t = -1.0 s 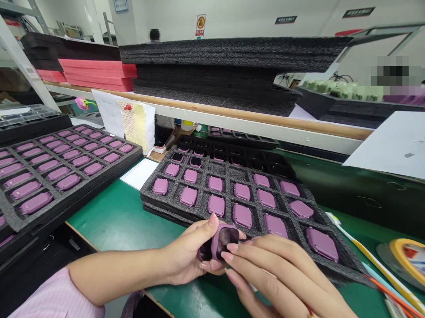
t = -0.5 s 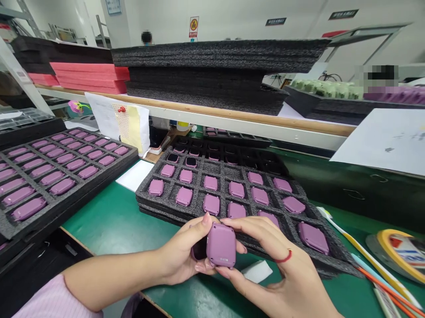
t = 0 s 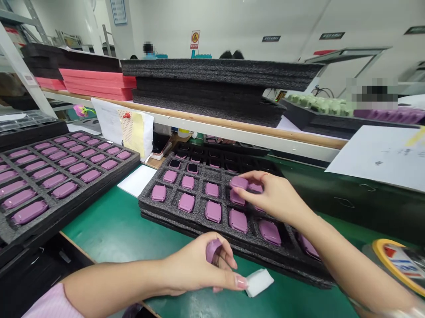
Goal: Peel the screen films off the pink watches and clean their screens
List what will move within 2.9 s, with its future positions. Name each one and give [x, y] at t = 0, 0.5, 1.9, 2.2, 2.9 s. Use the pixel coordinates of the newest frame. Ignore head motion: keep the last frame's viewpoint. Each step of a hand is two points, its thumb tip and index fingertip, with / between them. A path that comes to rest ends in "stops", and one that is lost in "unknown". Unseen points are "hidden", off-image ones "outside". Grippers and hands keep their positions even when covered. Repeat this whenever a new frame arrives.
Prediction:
pink smartwatch: [213, 252] [220, 250] [227, 251] [225, 249] [228, 246]
left hand: [259, 276]/[229, 256] [224, 215]/[238, 254] [225, 215]/[238, 248] [222, 217]/[235, 249] [222, 213]/[229, 242]
right hand: [235, 189]/[235, 183] [231, 223]/[231, 214] [260, 291]/[235, 269] unknown

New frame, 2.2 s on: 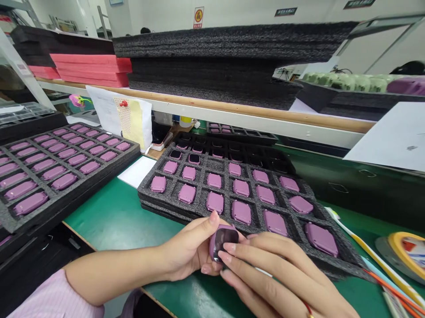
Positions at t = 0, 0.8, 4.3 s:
pink smartwatch: [224, 243] [228, 239] [191, 159]
pink smartwatch: [194, 158] [194, 158] [208, 153]
left hand: [222, 209]/[236, 241] [222, 205]/[229, 234] [243, 258]/[238, 264]

